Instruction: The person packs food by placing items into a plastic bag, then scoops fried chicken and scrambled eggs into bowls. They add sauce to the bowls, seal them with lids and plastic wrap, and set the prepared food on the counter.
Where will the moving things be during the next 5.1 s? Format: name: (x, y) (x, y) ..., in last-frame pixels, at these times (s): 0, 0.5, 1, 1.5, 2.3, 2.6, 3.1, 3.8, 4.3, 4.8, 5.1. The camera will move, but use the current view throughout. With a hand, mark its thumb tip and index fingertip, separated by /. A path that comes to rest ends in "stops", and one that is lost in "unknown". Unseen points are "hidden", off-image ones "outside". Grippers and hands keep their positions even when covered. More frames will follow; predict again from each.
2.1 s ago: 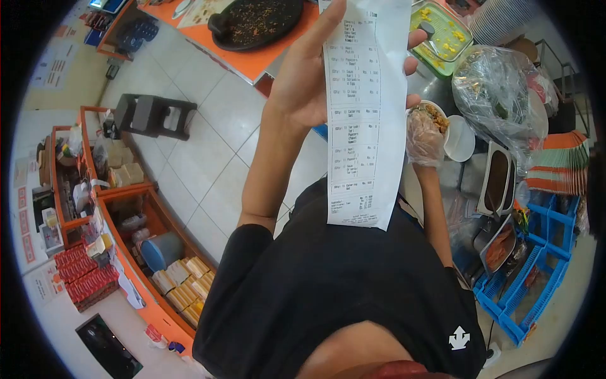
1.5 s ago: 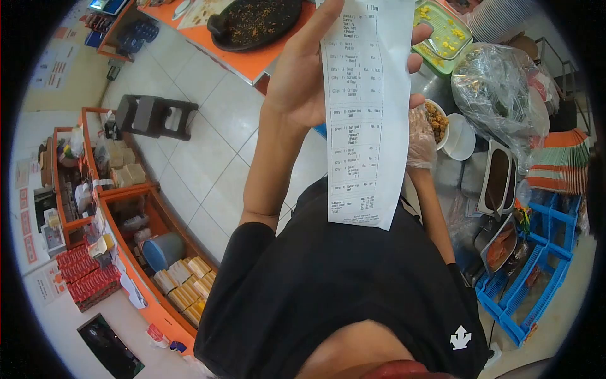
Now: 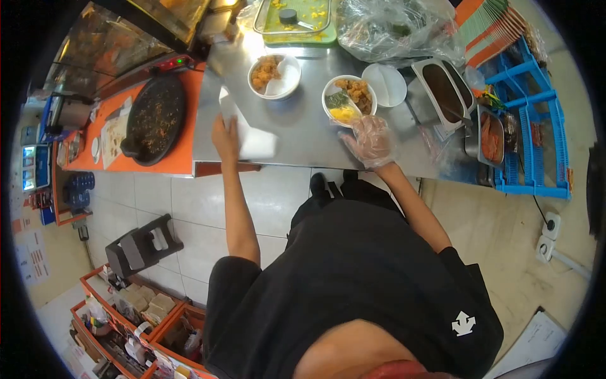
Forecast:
long paper receipt: (246, 131) (313, 165) (322, 169) stops
small clear zip bag for orange sauce: hidden hidden hidden hidden hidden (452, 201) (423, 209) (415, 217) (417, 231) (427, 211) (469, 207)
left hand: (235, 118)/(224, 114) (320, 145)/(322, 124) (369, 193)/(351, 173) (429, 176)/(429, 168) (476, 191)/(475, 183) (444, 207)/(444, 203) (419, 230)/(419, 223) (421, 238)/(418, 231) (416, 251)/(412, 244) (419, 233)/(417, 228) (451, 225)/(474, 208)
right hand: (349, 128)/(355, 121) (350, 114)/(349, 109) (381, 110)/(400, 93) (500, 191)/(504, 185) (488, 189)/(494, 178) (464, 206)/(464, 204) (428, 228)/(428, 223) (426, 236)/(422, 231) (417, 243)/(417, 244) (428, 222)/(435, 219) (458, 214)/(467, 204)

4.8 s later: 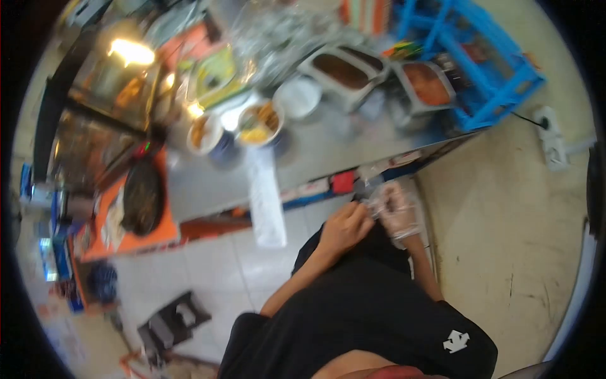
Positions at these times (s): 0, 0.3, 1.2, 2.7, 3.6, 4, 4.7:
small clear zip bag for orange sauce: (369, 188) (396, 154) (352, 76) (213, 188) (310, 89) (317, 86) (317, 87)
dark-handled sauce ladle: (364, 82) (364, 82) (364, 82) (364, 82) (349, 69) (338, 62) (339, 70)
left hand: (370, 214)/(365, 211) (385, 184)/(389, 148) (378, 82)/(340, 69) (226, 221)/(210, 201) (327, 84)/(295, 75) (329, 79)/(311, 75) (329, 78)/(323, 77)
right hand: (379, 199)/(385, 193) (390, 169)/(395, 153) (413, 14)/(415, 13) (258, 87)/(260, 80) (347, 51)/(350, 52) (340, 47)/(338, 50) (338, 53)/(341, 62)

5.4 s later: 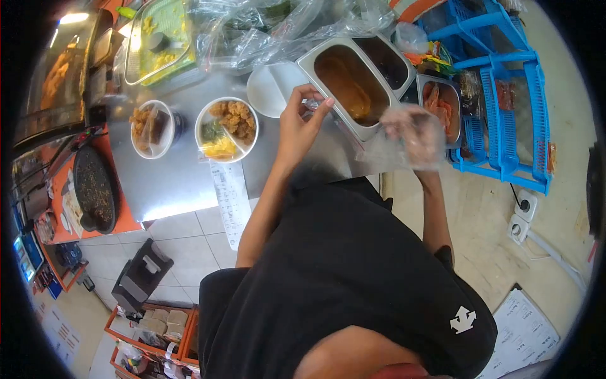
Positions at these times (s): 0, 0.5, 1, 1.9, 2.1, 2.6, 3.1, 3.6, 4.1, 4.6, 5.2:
small clear zip bag for orange sauce: (311, 106) (310, 104) (314, 114) (322, 179) (322, 160) (320, 137) (313, 149) (301, 153) (291, 151) (297, 135) (299, 134)
dark-handled sauce ladle: (371, 114) (361, 93) (349, 70) (386, 108) (382, 104) (399, 112) (389, 116) (387, 105) (367, 95) (372, 83) (377, 100)
left hand: (332, 100)/(321, 90) (330, 100)/(317, 88) (332, 117)/(317, 94) (333, 195)/(329, 153) (336, 171)/(324, 140) (339, 155)/(328, 123) (333, 159)/(321, 127) (324, 161)/(308, 129) (313, 159)/(294, 124) (318, 150)/(302, 111) (321, 151)/(300, 113)
right hand: (398, 112)/(393, 115) (372, 74)/(367, 77) (352, 58)/(351, 60) (403, 101)/(394, 99) (433, 103)/(422, 100) (443, 123)/(430, 116) (396, 120)/(392, 108) (393, 120)/(391, 113) (390, 90)/(383, 86) (428, 91)/(416, 89) (382, 110)/(381, 98)

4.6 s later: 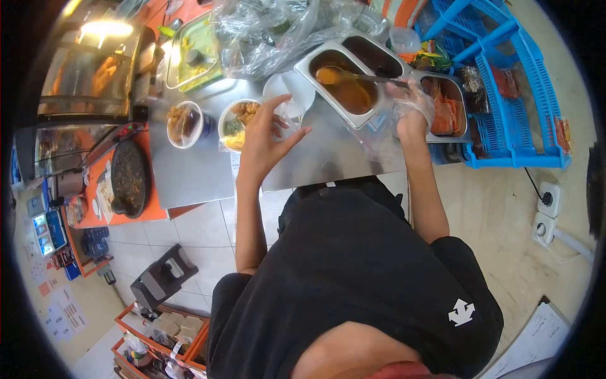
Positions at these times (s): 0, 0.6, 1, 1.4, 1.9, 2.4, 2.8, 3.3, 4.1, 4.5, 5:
small clear zip bag for orange sauce: (289, 116) (290, 115) (286, 118) (295, 115) (288, 121) (289, 119) (308, 105) (309, 107) (311, 81) (333, 67) (329, 64)
dark-handled sauce ladle: (360, 77) (347, 79) (360, 81) (371, 99) (358, 87) (367, 82) (382, 93) (378, 90) (384, 46) (383, 13) (387, 21)
left hand: (307, 129)/(291, 96) (309, 129)/(290, 98) (306, 131)/(288, 97) (315, 127)/(298, 92) (310, 130)/(291, 99) (312, 130)/(291, 97) (329, 119)/(304, 85) (329, 116)/(302, 87) (331, 88)/(306, 55) (350, 70)/(320, 38) (350, 64)/(312, 23)
right hand: (413, 77)/(403, 79) (357, 89)/(358, 80) (406, 76)/(394, 79) (388, 104)/(388, 99) (368, 87)/(365, 85) (421, 90)/(412, 87) (434, 103)/(424, 101) (431, 98)/(422, 96) (450, 57)/(438, 53) (475, 25)/(460, 18) (471, 26)/(453, 17)

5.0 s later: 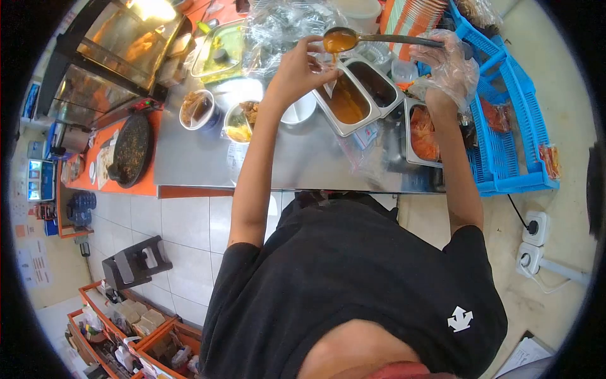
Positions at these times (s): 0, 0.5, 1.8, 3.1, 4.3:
small clear zip bag for orange sauce: (328, 72) (330, 70) (329, 79) (327, 127) (243, 118)
dark-handled sauce ladle: (374, 38) (375, 46) hidden hidden (355, 98)
left hand: (343, 73)/(320, 38) (346, 71)/(323, 34) (317, 64)/(315, 45) (323, 118)/(319, 112) (208, 150)/(202, 135)
right hand: (441, 40)/(429, 35) (424, 59)/(415, 49) (346, 68)/(342, 58) (327, 116)/(328, 113) (236, 139)/(234, 124)

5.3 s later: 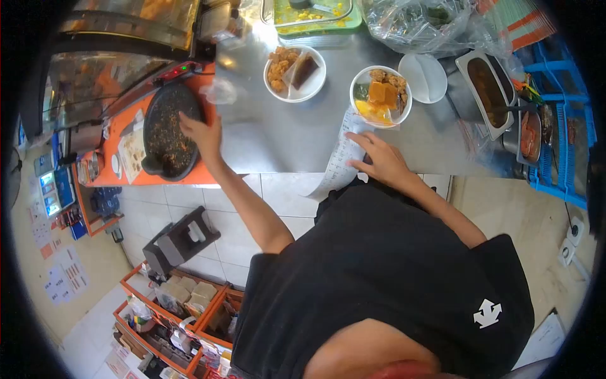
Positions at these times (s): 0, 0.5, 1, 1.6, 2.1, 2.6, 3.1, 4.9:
long paper receipt: (341, 156) (316, 156) (275, 83) (322, 165) (348, 320) (377, 361) (370, 368) outside
paper bowl of chicken, egg and greens: (381, 97) (381, 97) (379, 96) (377, 99) (270, 233) (316, 355) (335, 365) outside
paper bowl of fried chicken: (294, 73) (294, 73) (296, 74) (321, 162) (342, 331) (363, 369) (362, 375) outside
small clear zip bag for orange sauce: (382, 95) (382, 95) (379, 93) (379, 108) (272, 245) (316, 359) (336, 367) hidden
dark sauce packet: (304, 72) (304, 72) (303, 72) (329, 164) (340, 333) (359, 368) (360, 375) hidden
left hand: (220, 106)/(196, 109) (304, 165)/(310, 149) (278, 87)/(279, 71) (319, 178)/(291, 164) (356, 326)/(342, 331) (369, 364)/(371, 365) (366, 372)/(367, 373) outside
right hand: (351, 159)/(343, 136) (415, 120)/(415, 108) (401, 102)/(394, 97) (396, 102)/(390, 94) (278, 240)/(271, 232) (312, 357)/(313, 354) (332, 367)/(333, 365) outside

